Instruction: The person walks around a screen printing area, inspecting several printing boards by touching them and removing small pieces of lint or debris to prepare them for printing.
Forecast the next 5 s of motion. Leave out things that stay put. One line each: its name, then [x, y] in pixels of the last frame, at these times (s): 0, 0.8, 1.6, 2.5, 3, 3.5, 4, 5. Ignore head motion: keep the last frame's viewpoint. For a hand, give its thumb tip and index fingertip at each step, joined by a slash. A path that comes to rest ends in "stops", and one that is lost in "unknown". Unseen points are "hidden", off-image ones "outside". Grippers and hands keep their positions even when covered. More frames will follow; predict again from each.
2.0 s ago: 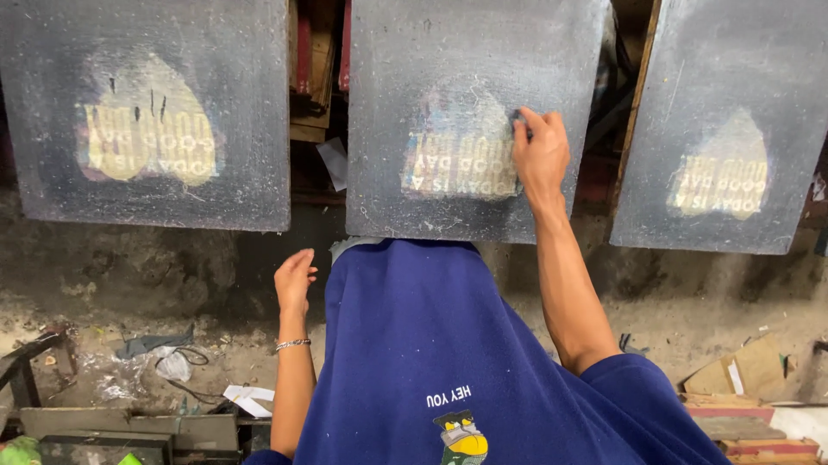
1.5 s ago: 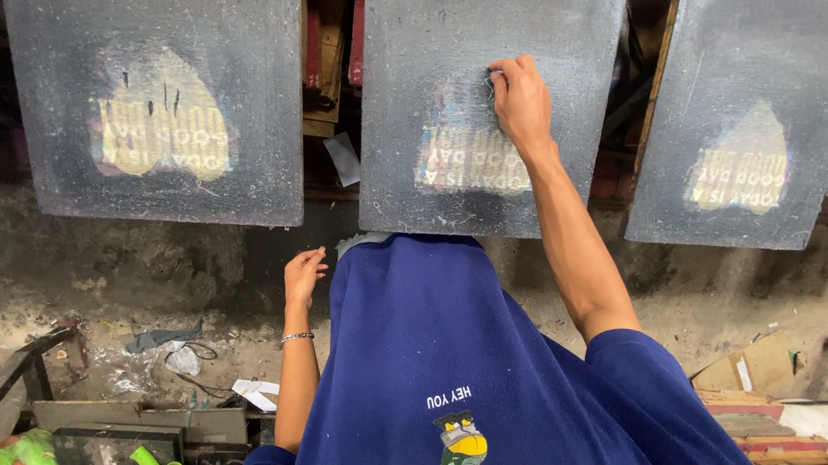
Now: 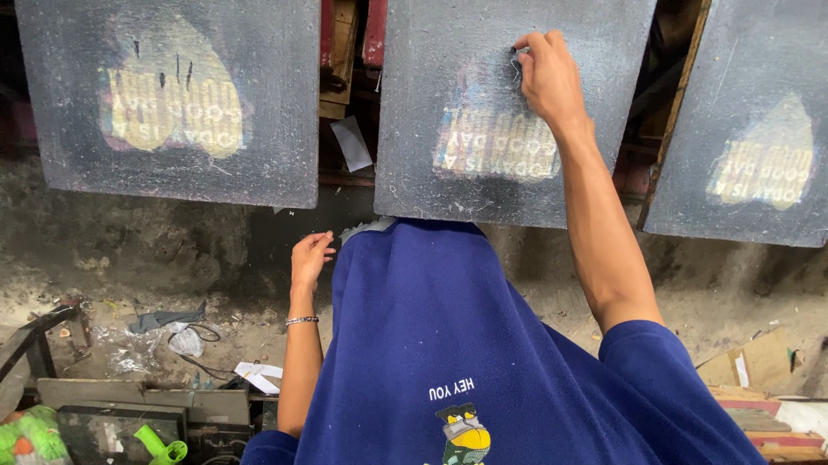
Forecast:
small dark lint wad: [516, 53] [535, 62] [519, 59] [540, 94] [645, 158] hidden hidden hidden
left hand: [330, 233]/[332, 236] [334, 232]/[335, 234] [331, 234]/[333, 237] [343, 235]/[343, 243] [400, 109]/[409, 79] [383, 140]/[385, 113] [382, 141]/[389, 120] [384, 134]/[387, 106]
right hand: [524, 51]/[520, 48] [537, 61]/[532, 41] [527, 48]/[534, 61] [539, 82]/[546, 96] [657, 162]/[651, 161] [647, 197]/[639, 211] [625, 177]/[617, 193] [621, 177]/[612, 187]

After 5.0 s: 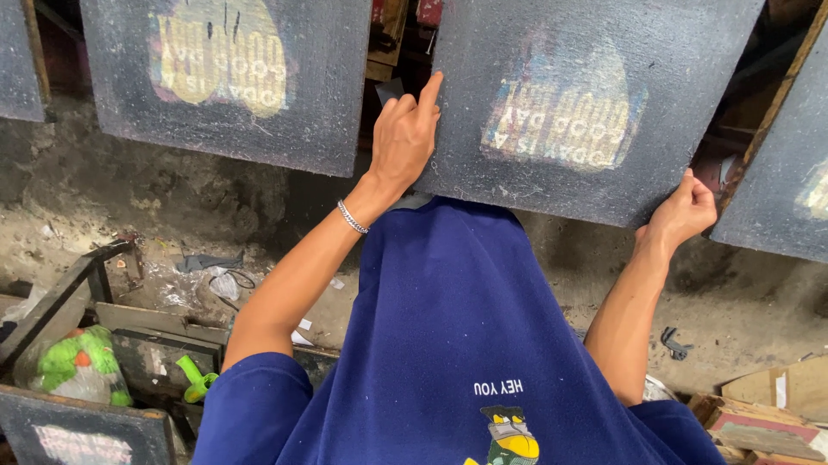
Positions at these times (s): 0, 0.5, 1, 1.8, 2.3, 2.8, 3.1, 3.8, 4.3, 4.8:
left hand: [432, 105]/[439, 75] [426, 107]/[441, 119] [412, 119]/[411, 107] [408, 205]/[394, 202] [429, 100]/[430, 67] [450, 67]/[473, 47] [441, 68]/[458, 89] [422, 81]/[450, 90] [440, 88]/[442, 89] [396, 111]/[396, 94]
right hand: [693, 175]/[680, 185] [695, 174]/[681, 187] [693, 175]/[681, 187] [676, 178]/[671, 167] [685, 179]/[682, 167] [684, 181]/[680, 170] [688, 179]/[673, 172] [690, 175]/[676, 179] [691, 176]/[677, 185] [691, 176]/[693, 204]

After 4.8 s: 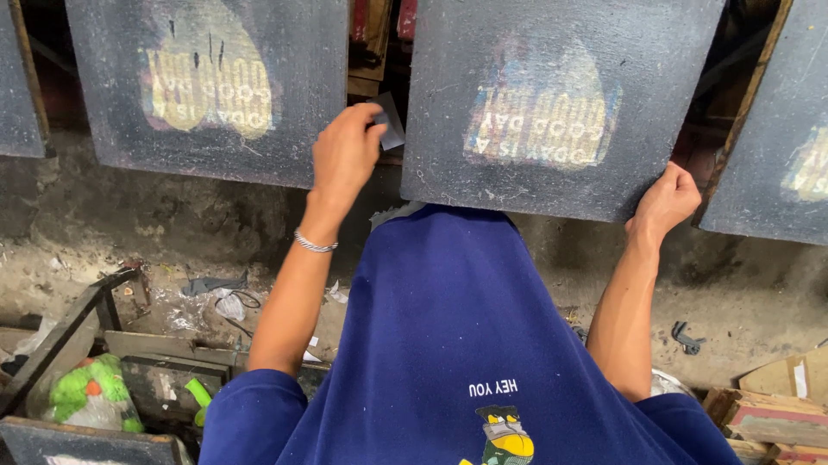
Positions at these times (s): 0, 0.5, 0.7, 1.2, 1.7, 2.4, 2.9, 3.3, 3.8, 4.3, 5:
small dark lint wad: hidden hidden hidden hidden hidden hidden hidden hidden hidden [746, 182] [756, 196]
left hand: [379, 127]/[378, 111] [428, 97]/[430, 105] [427, 93]/[426, 109] [400, 115]/[399, 120] [382, 194]/[378, 191] [361, 204]/[364, 195] [372, 201]/[381, 202] [379, 201]/[380, 188] [396, 201]/[397, 199] [471, 210]/[470, 193] [500, 214]/[494, 181]
right hand: [673, 169]/[676, 197] [673, 168]/[662, 171] [678, 170]/[678, 161] [677, 153]/[675, 155] [690, 150]/[679, 153] [800, 162]/[777, 164] [675, 143]/[676, 142] [702, 145]/[686, 147] [712, 179]/[744, 162] [732, 176]/[749, 169] [751, 180]/[746, 175]

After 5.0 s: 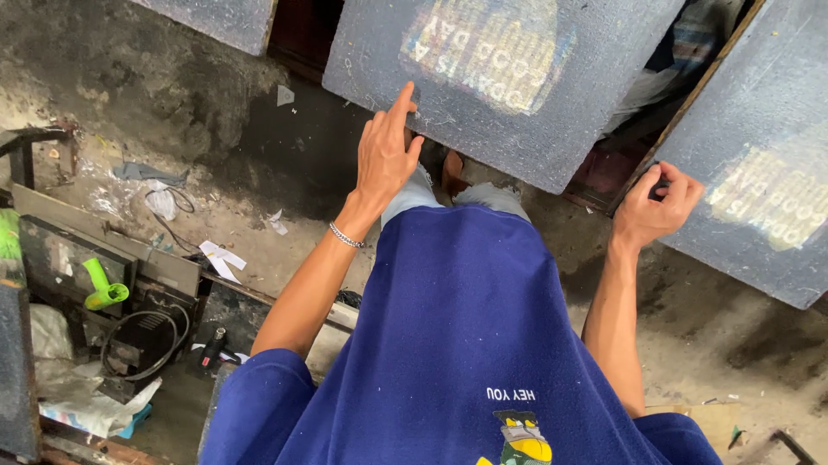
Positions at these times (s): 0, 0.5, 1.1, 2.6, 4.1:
left hand: [416, 136]/[409, 87] [415, 134]/[418, 86] [404, 133]/[406, 89] [419, 134]/[424, 108] [390, 125]/[437, 89]

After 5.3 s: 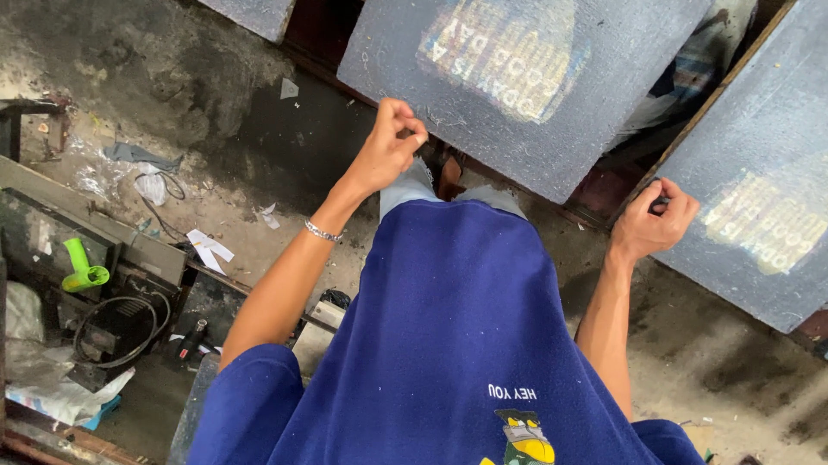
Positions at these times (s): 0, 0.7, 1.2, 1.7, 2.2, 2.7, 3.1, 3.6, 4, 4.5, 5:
thin white thread: [446, 121] [445, 123] [445, 126] [449, 126] [457, 138] [454, 119] [461, 100] [459, 92] [455, 99] hidden hidden
left hand: [421, 135]/[408, 122] [434, 122]/[432, 120] [434, 122]/[420, 135] [443, 132]/[429, 146] [458, 146]/[449, 158] [451, 119]/[448, 130] [458, 98]/[454, 110] [454, 89]/[454, 100] [454, 94]/[451, 103] [395, 126]/[398, 130] [301, 164]/[298, 168]
right hand: [661, 188]/[660, 182] [661, 190]/[659, 183] [661, 189]/[659, 183] [661, 187]/[660, 180] [663, 187]/[660, 180] [663, 187]/[661, 182] [663, 187]/[662, 181] [499, 139]/[507, 127] [461, 118]/[460, 126] [428, 157]/[431, 160] [383, 135]/[378, 129]

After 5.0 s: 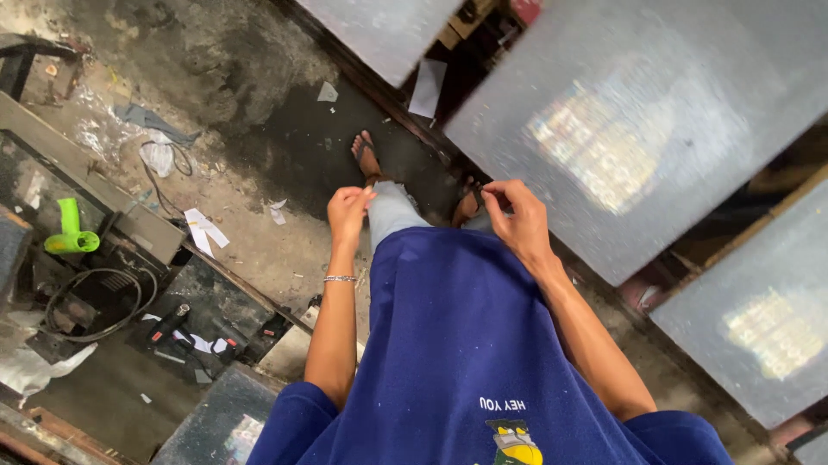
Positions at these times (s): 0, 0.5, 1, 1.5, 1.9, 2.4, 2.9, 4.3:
left hand: [371, 189]/[364, 191] [264, 225]/[264, 224] [193, 111]/[197, 109] [90, 5]/[100, 24] [95, 28]/[111, 45] outside outside outside
right hand: [486, 194]/[485, 189] outside outside outside outside outside outside outside

